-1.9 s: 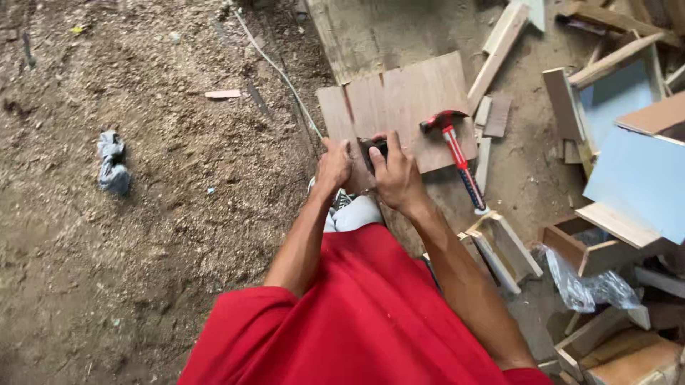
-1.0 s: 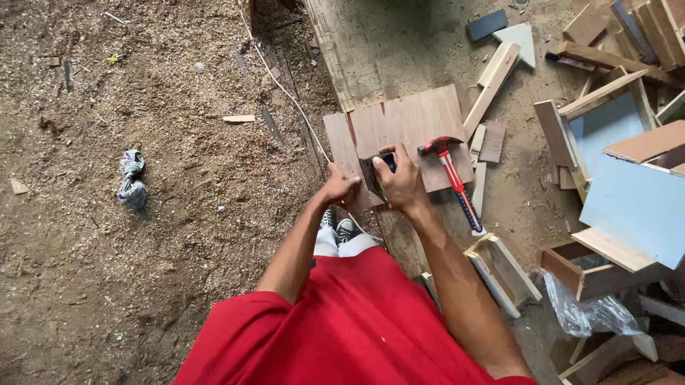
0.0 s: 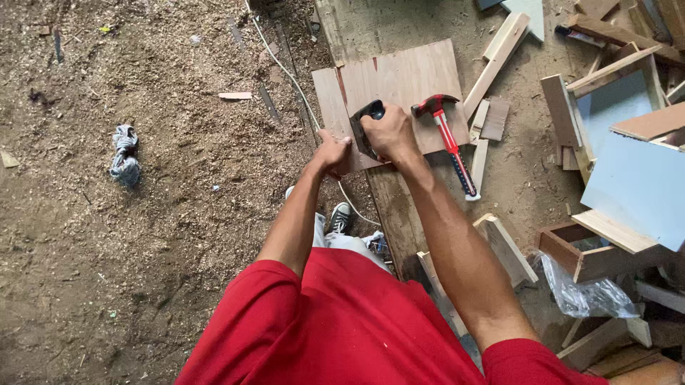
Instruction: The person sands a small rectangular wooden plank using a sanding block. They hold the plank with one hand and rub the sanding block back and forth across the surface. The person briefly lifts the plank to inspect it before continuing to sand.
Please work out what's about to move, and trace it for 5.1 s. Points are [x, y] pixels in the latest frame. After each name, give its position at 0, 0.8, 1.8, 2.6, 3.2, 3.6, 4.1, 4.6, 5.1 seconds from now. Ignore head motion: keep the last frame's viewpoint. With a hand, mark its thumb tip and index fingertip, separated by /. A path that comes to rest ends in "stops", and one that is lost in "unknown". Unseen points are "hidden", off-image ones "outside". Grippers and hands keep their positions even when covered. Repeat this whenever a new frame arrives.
right hand: [369, 116]/[372, 120] [370, 114]/[374, 115] [371, 116]/[378, 118] [365, 115]/[377, 123] [381, 106]/[392, 103] [355, 114]/[365, 107] [359, 104]/[374, 104] [361, 109]/[376, 102] [358, 108]/[371, 105]

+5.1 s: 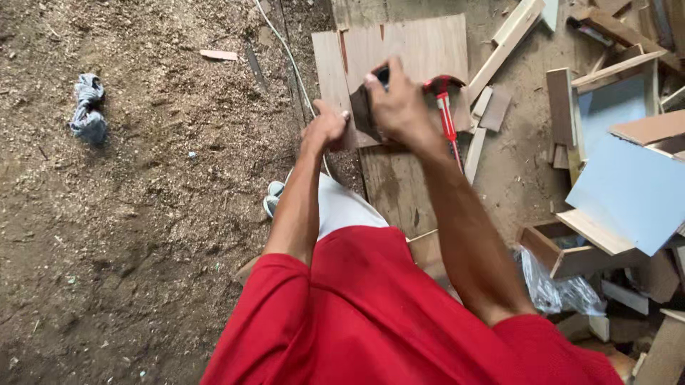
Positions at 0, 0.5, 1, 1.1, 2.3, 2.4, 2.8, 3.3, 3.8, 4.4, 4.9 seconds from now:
hand saw with black handle: [367, 103] [362, 96] [361, 108] [360, 93] [375, 113] [381, 84] [362, 92] [370, 92] [378, 103] [381, 103] [388, 112]
narrow plywood strip: [334, 89] [334, 84] [338, 96] [335, 81] [341, 100] [334, 68] [331, 84] [343, 82] [345, 88] [344, 90] [345, 98]
left hand: [348, 114]/[310, 102] [347, 113]/[315, 106] [349, 109]/[310, 101] [348, 110]/[316, 106] [347, 109]/[310, 96] [348, 109]/[311, 98] [350, 107]/[312, 94] [355, 108]/[320, 96] [356, 111]/[320, 99] [355, 115]/[326, 108] [353, 112]/[335, 111]
right hand: [366, 80]/[380, 79] [358, 80]/[374, 74] [355, 81]/[367, 74] [357, 77]/[369, 71] [362, 68]/[376, 60] [386, 78]/[399, 76] [361, 79]/[374, 70] [365, 86]/[378, 78] [380, 89]/[388, 83] [383, 97]/[397, 87] [385, 109]/[388, 115]

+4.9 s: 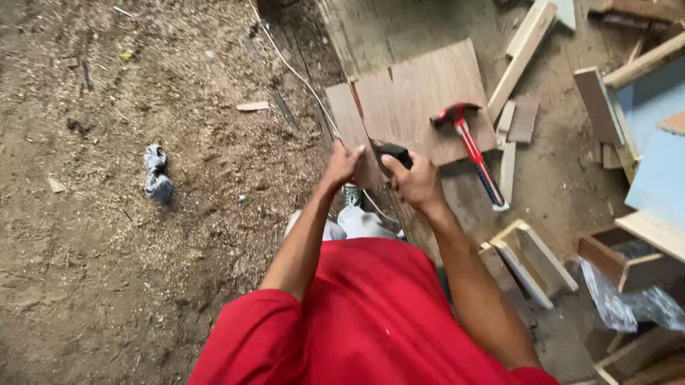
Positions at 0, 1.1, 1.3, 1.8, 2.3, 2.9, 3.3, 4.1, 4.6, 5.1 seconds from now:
hand saw with black handle: [390, 155] [374, 151] [370, 149] [369, 139] [365, 135] [362, 147] [368, 149] [387, 160] [397, 192] [396, 186]
narrow plywood strip: [351, 135] [344, 132] [343, 129] [342, 125] [343, 123] [338, 132] [349, 135] [343, 132] stops
left hand: [360, 148]/[344, 147] [341, 137]/[337, 143] [346, 133]/[334, 140] [348, 131]/[337, 142] [349, 134]/[335, 140] [349, 134]/[335, 141] [351, 137]/[338, 145] [353, 142]/[334, 146] [345, 134]/[331, 141] [346, 135]/[338, 147]
right hand: [385, 154]/[390, 156] [374, 151]/[383, 163] [364, 142]/[375, 155] [356, 130]/[372, 137] [361, 128]/[382, 119] [365, 139]/[374, 132] [366, 134]/[378, 129] [407, 147]/[418, 138] [405, 210]/[411, 204] [410, 202]/[413, 212]

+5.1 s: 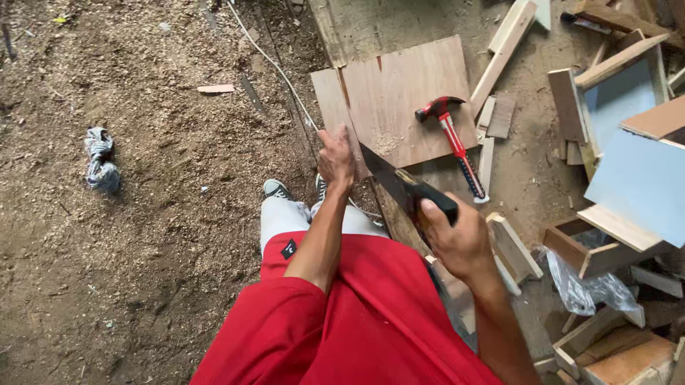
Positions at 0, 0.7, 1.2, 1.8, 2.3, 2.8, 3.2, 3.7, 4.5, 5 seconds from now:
hand saw with black handle: [405, 185] [379, 163] [375, 171] [391, 176] [389, 179] [395, 178] [384, 166] [385, 167] [377, 162] [385, 162]
left hand: [342, 128]/[332, 140] [346, 124]/[331, 133] [344, 124]/[324, 130] [347, 121]/[326, 128] [347, 123]/[321, 125] [344, 127]/[324, 133] [339, 126]/[328, 134] [343, 122]/[319, 126] [345, 124]/[327, 131] [342, 129]/[324, 133]
right hand: [420, 202]/[420, 212] [383, 181]/[388, 179] [376, 180]/[383, 179] [404, 188]/[416, 191] [393, 189]/[408, 179] [402, 185]/[422, 185] [387, 173]/[410, 170] [384, 166]/[407, 157] [374, 166]/[395, 159] [373, 161]/[395, 156]

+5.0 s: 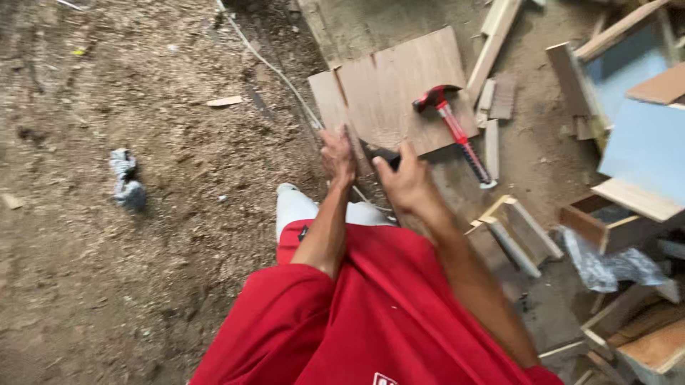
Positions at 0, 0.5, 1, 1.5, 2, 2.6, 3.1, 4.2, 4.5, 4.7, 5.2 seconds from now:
hand saw with black handle: [381, 156] [378, 164] [374, 153] [381, 148] [382, 157] [382, 155] [380, 159] [383, 177] [379, 153] [395, 139] [437, 150]
narrow plywood strip: [337, 124] [336, 126] [329, 121] [333, 120] [329, 125] [333, 124] [331, 129] [306, 158] [314, 122] [330, 102] [368, 116]
left hand: [340, 128]/[324, 134] [341, 130]/[327, 139] [338, 127]/[327, 138] [339, 125]/[328, 136] [336, 125]/[326, 135] [335, 128]/[325, 138] [332, 129]/[321, 140] [301, 154]/[302, 164] [307, 127]/[314, 130] [337, 118]/[323, 108] [359, 148]/[355, 108]
right hand: [369, 155]/[391, 148] [380, 166]/[400, 160] [374, 153]/[394, 147] [373, 152]/[396, 146] [381, 156]/[403, 148] [379, 164]/[398, 156] [379, 166]/[398, 160] [380, 185]/[395, 177] [401, 176]/[408, 177] [414, 177]/[422, 173] [434, 178]/[444, 179]

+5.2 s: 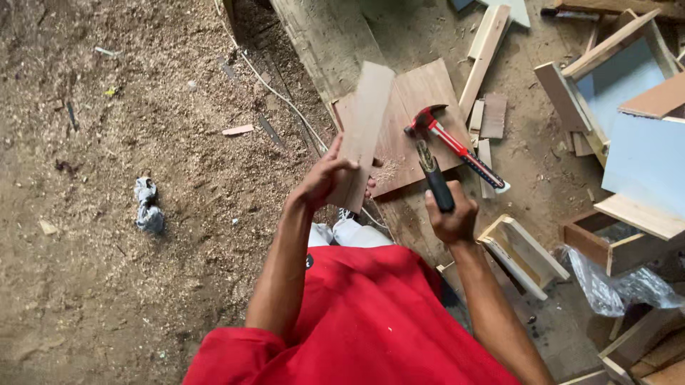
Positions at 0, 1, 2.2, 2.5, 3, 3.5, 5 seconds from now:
hand saw with black handle: [430, 166] [520, 156] [531, 138] [531, 138] [530, 124] [528, 112] [343, 155]
narrow plywood strip: [362, 136] [400, 157] [502, 197] [506, 193] [493, 178] stops
square plywood board: [405, 126] [405, 126] [398, 145] [397, 153] [371, 154] [371, 153] [382, 156]
red claw hammer: [454, 144] [513, 179] [526, 168] stops
left hand: [353, 165]/[351, 130] [395, 168]/[399, 173] [365, 172]/[344, 168] [357, 177]/[347, 181] [330, 173]/[336, 177] [330, 175]/[336, 172] [317, 143]/[319, 152]
right hand: [431, 193]/[440, 194] [466, 218]/[487, 202] [491, 207]/[512, 201] [488, 202]/[518, 198] [504, 215]/[522, 203] [514, 173]/[521, 176] [368, 195]/[377, 206]

